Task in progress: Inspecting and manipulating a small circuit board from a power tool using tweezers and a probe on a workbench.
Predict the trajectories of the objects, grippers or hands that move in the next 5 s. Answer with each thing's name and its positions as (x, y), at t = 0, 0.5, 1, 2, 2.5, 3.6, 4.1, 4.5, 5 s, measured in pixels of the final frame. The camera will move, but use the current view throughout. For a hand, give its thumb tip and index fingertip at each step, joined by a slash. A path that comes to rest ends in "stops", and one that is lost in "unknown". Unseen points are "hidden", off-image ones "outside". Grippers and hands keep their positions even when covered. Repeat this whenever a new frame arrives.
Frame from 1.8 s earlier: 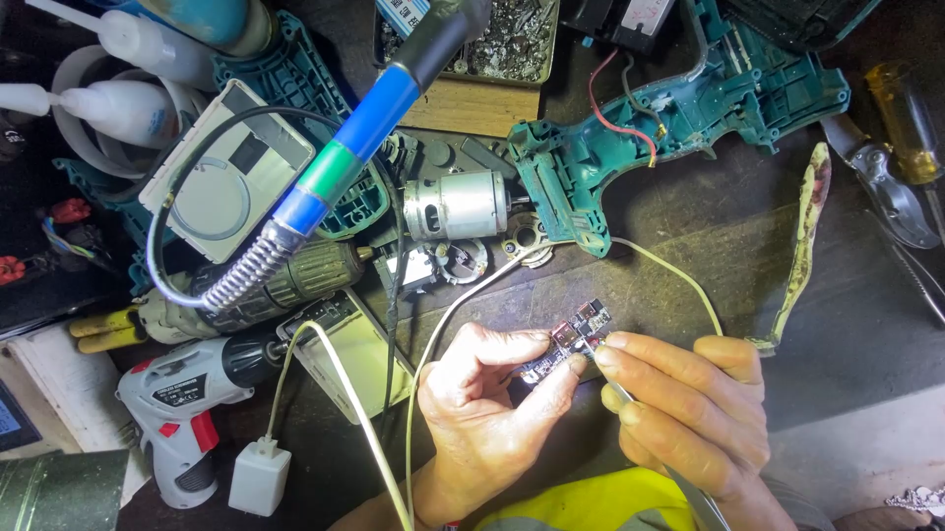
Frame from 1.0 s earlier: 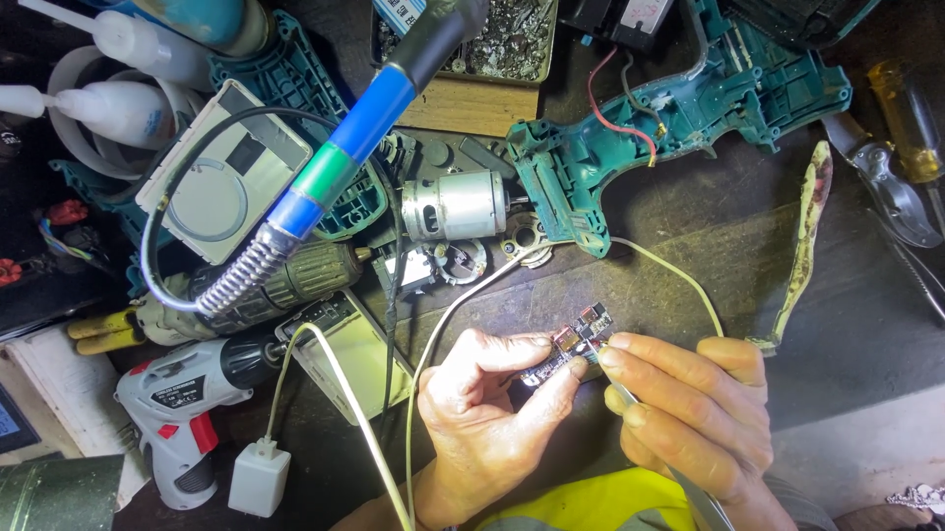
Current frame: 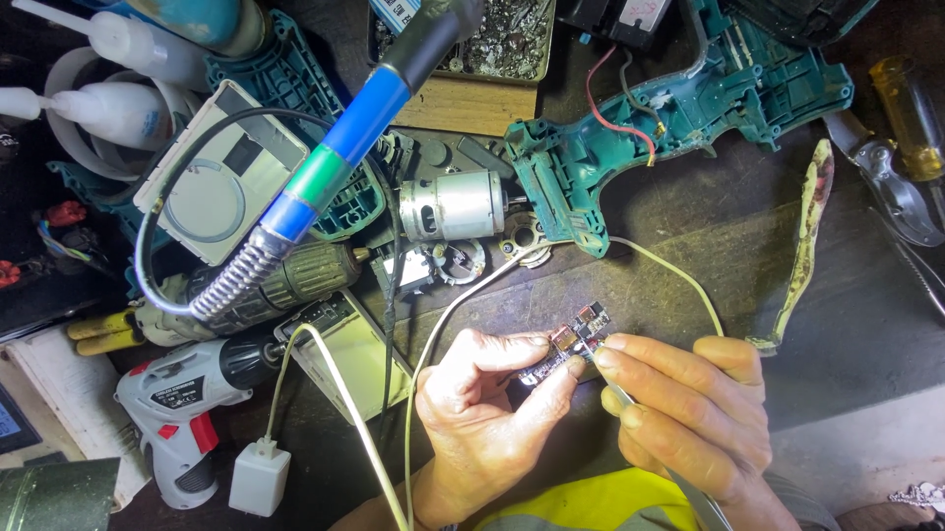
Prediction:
small circuit board with attached battery: (567, 344) (568, 343) (568, 343) (570, 343) (570, 344) (555, 322) (560, 326) (556, 328) (566, 336)
flat silver tweezers: (667, 454) (667, 453) (665, 451) (668, 452) (669, 453) (752, 246) (760, 259) stops
small black cylindrical magnifier loupe: hidden hidden hidden hidden hidden (633, 372) (633, 372) (632, 377) (602, 385)
left hand: (576, 370)/(544, 351) (576, 370)/(544, 351) (578, 371)/(543, 353) (579, 372)/(544, 355) (577, 370)/(544, 356) (561, 356)/(521, 332) (567, 358)/(527, 330) (564, 360)/(523, 336) (573, 366)/(532, 341)
right hand: (611, 402)/(632, 416) (614, 397)/(635, 418) (610, 397)/(633, 416) (618, 413)/(633, 418) (618, 404)/(635, 418) (771, 299)/(808, 280) (705, 368)/(734, 350) (604, 381)/(631, 361) (561, 373)/(620, 368)

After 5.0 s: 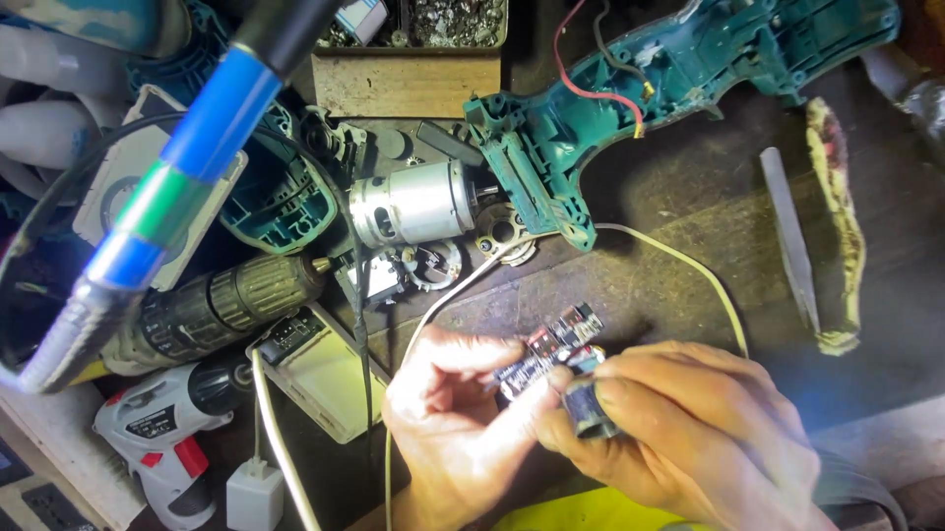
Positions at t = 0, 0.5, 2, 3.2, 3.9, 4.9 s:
small black cylindrical magnifier loupe: (591, 409) (604, 422) (618, 448) (621, 454) (631, 462) (628, 457)
left hand: (558, 384)/(510, 356) (565, 378)/(512, 364) (571, 368)/(520, 358) (567, 375)/(518, 360) (567, 367)/(521, 352) (568, 353)/(521, 346)
right hand: (546, 391)/(611, 387) (555, 424)/(636, 394) (642, 426)/(612, 398) (642, 435)/(620, 406) (656, 457)/(626, 411) (657, 446)/(623, 405)

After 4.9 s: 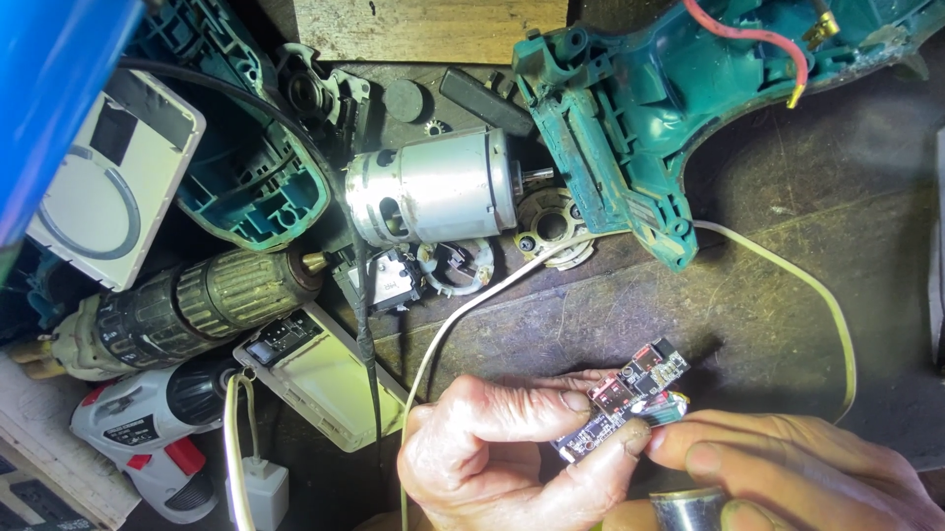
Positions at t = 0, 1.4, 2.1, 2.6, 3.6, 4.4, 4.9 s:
small circuit board with attached battery: (623, 398) (625, 400) (623, 397) (626, 397) (619, 391) (624, 421) (610, 411)
flat silver tweezers: (938, 265) (938, 265) (938, 265) (938, 265) (938, 265) outside outside
small black cylindrical magnifier loupe: (688, 510) (692, 513) (700, 514) (704, 515) (728, 398) stops
left hand: (644, 420)/(578, 410) (652, 420)/(583, 415) (645, 411)/(583, 413) (655, 403)/(586, 416) (639, 427)/(575, 396) (643, 454)/(595, 425) (633, 443)/(579, 410)
right hand: (729, 505)/(683, 443) (731, 501)/(688, 448) (737, 515)/(689, 462) (736, 523)/(687, 466) (727, 461)/(848, 427) outside outside

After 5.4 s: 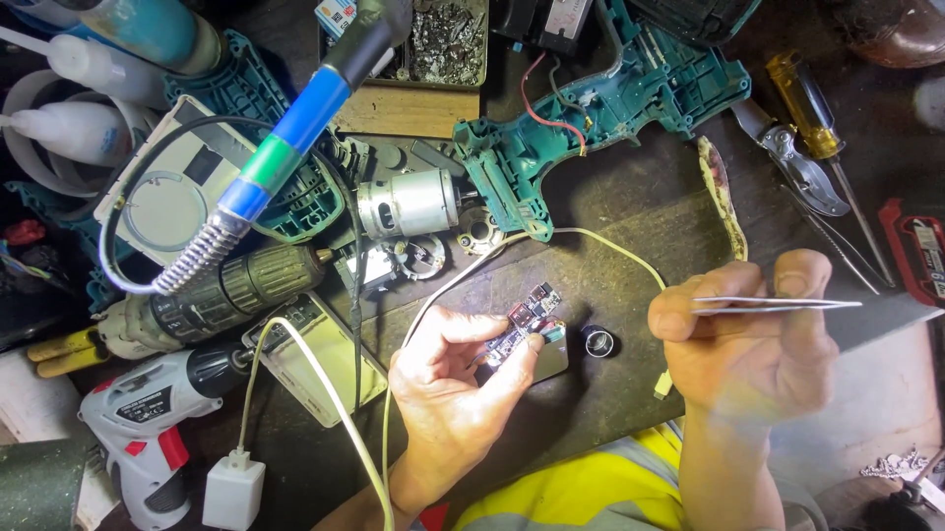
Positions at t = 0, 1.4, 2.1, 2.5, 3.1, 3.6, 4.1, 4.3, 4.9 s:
flat silver tweezers: (771, 304) (644, 424) (633, 417) (632, 414) (633, 413) (637, 407) (653, 394) (652, 395) (644, 398)
right hand: (799, 308)/(783, 302) (569, 370)/(603, 374) (566, 355)/(593, 360) (562, 355)/(592, 358) (565, 352)/(592, 362) (569, 351)/(591, 355) (576, 345)/(599, 344) stops

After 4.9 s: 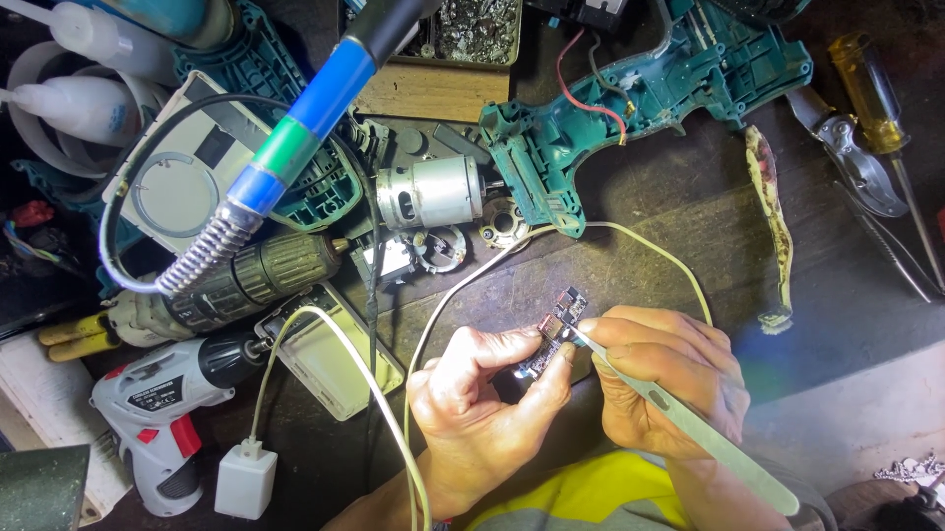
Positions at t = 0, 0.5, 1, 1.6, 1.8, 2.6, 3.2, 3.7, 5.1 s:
small circuit board with attached battery: (552, 333) (553, 333) (553, 333) (552, 331) (552, 331) (550, 328) (551, 316) (551, 317) (569, 318)
flat silver tweezers: (684, 417) (682, 418) (687, 414) (685, 412) (681, 412) (676, 410) (795, 341) (759, 221) (767, 230)
small black cylindrical magnifier loupe: hidden hidden hidden hidden hidden hidden (630, 345) (630, 345) (596, 418)
left hand: (569, 358)/(528, 343) (567, 357)/(528, 341) (569, 358)/(530, 342) (568, 356)/(530, 341) (567, 355)/(529, 340) (567, 354)/(526, 339) (560, 340)/(523, 318) (558, 345)/(517, 322) (590, 318)/(551, 323)
right hand: (604, 353)/(626, 354) (605, 357)/(624, 355) (607, 357)/(630, 355) (606, 356)/(628, 358) (605, 354)/(626, 355) (603, 354)/(619, 354) (668, 327)/(662, 319) (730, 273)/(752, 267) (622, 377)/(595, 404)

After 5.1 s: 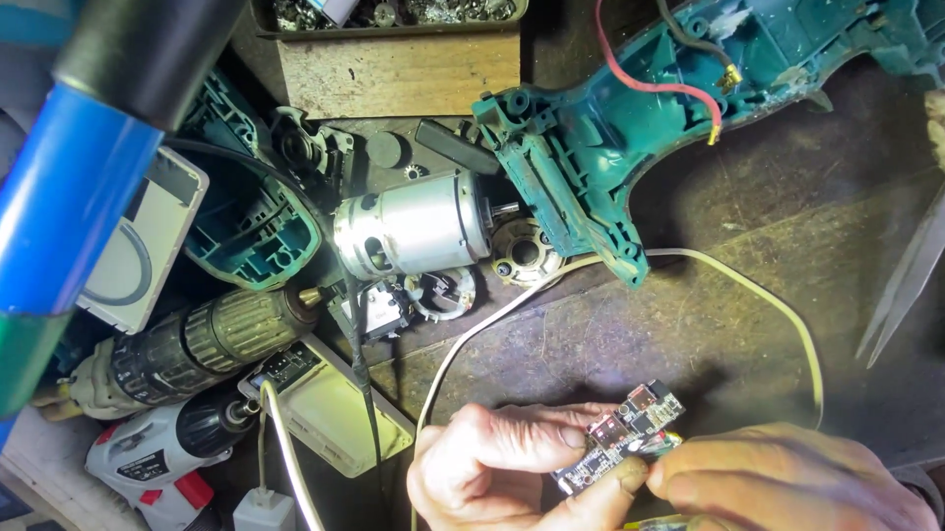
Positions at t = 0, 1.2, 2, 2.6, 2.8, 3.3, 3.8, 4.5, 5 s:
small circuit board with attached battery: (619, 437) (623, 433) (625, 435) (619, 429) (598, 418) (587, 395) (597, 435) (594, 448) (579, 444)
small black cylindrical magnifier loupe: (661, 525) hidden hidden hidden outside (708, 409) (708, 409) hidden hidden
worn dirty toothbrush: (936, 130) (936, 130) (936, 130) (936, 130) (936, 130) (936, 130) outside outside outside
left hand: (653, 436)/(591, 446) (634, 485)/(582, 435) (643, 473)/(588, 443) (648, 450)/(578, 445) (614, 445)/(550, 431) (603, 427)/(548, 400) (617, 462)/(565, 436) (618, 476)/(582, 452) (599, 473)/(569, 446)
right hand: (701, 481)/(660, 501) (724, 521)/(678, 490) (728, 484)/(677, 490) (696, 519)/(668, 485) (750, 522)/outside (865, 522)/(928, 453) outside (632, 496)/(692, 514) (630, 509)/(684, 508)

